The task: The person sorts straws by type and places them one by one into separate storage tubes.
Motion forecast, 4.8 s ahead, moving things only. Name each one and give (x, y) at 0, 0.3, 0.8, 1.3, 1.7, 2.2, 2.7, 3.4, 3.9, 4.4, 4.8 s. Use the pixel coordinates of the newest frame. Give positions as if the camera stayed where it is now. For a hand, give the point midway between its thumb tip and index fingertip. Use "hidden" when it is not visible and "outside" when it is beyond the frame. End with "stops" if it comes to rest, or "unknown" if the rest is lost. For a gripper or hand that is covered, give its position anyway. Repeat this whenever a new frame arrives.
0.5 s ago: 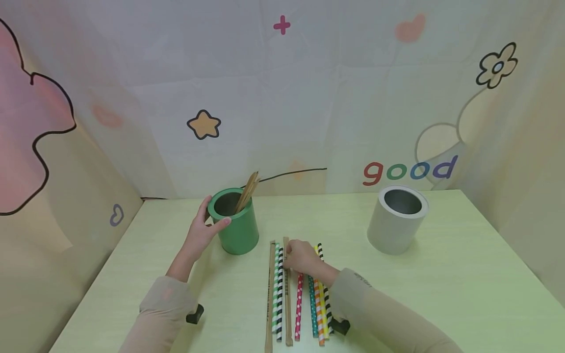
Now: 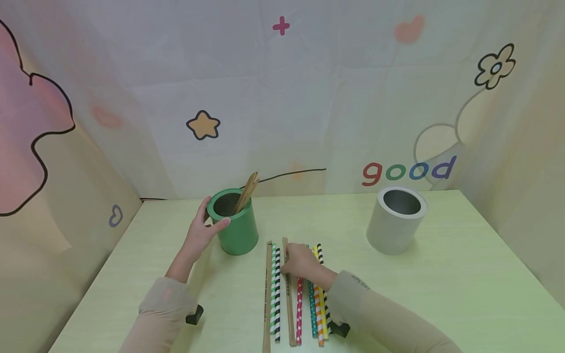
brown paper-wrapped straw: (289, 291) (289, 291) (292, 289) (285, 262) (276, 209) (269, 167) (251, 187) (243, 199) stops
right hand: (286, 260) (286, 259) (289, 256) (282, 229) (281, 186) (277, 161) (262, 180) (250, 204) (258, 202) (259, 233) (256, 249)

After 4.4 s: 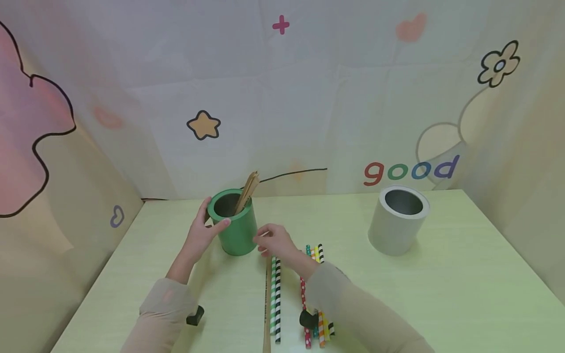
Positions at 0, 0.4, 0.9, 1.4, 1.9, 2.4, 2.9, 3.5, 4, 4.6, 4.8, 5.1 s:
brown paper-wrapped straw: (267, 299) (267, 299) (271, 300) (274, 300) (273, 300) (262, 299) (265, 299) (268, 297) (276, 294) (271, 271) (269, 242) (272, 189)
right hand: (260, 233) (257, 249) (260, 258) (269, 261) (273, 266) (266, 264) (268, 266) (268, 266) (272, 263) (269, 235) (272, 208) (279, 175)

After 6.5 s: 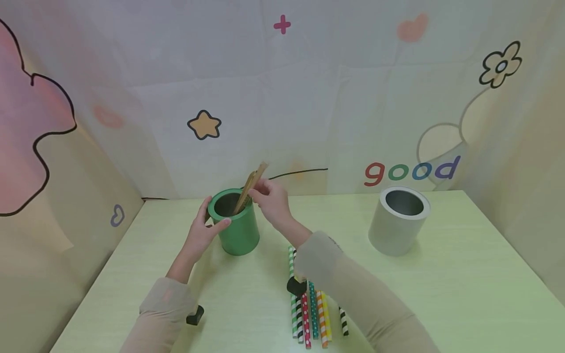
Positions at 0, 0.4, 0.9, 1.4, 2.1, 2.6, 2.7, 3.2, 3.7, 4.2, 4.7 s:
right hand: (254, 189) (248, 203) (255, 206) (279, 207) (321, 208) (357, 198) (366, 195) (401, 196) (414, 201) stops

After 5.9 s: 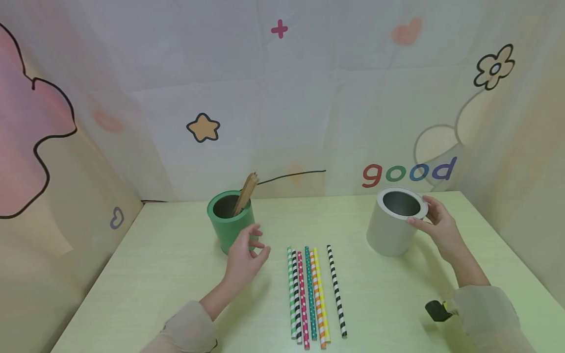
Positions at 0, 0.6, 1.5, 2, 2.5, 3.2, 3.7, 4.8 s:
green and white striped straw: (291, 292) (291, 292) (276, 290) (271, 287) (269, 271) (308, 199) (332, 168) (389, 203)
left hand: (269, 231) (290, 250) (289, 253) (284, 256) (281, 240) (308, 180) (324, 157) (381, 189)

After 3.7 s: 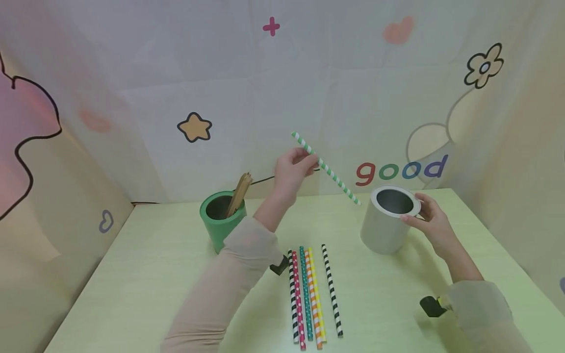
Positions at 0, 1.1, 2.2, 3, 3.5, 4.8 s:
green and white striped straw: (326, 168) (382, 201) stops
black and white striped straw: (293, 296) (293, 296) (293, 296) (293, 296) (292, 295) (271, 291)
left hand: (318, 157) (374, 188) (334, 210) (296, 242) (294, 254) (290, 259)

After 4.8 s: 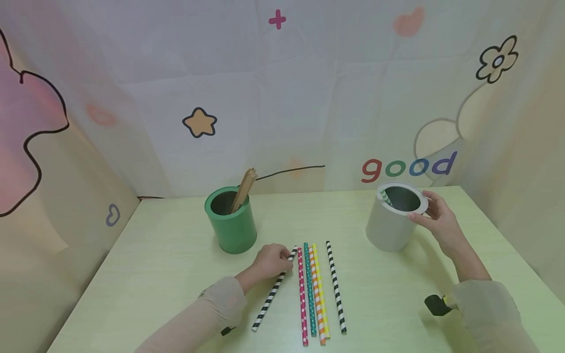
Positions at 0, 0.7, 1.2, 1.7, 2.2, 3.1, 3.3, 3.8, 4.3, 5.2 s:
black and white striped straw: (275, 287) (297, 274) (338, 230) (352, 198) (357, 180) (385, 196) stops
left hand: (295, 255) (308, 239) (331, 203) (334, 177) (338, 168) (366, 179) (369, 187) (371, 190) (347, 193) (303, 235)

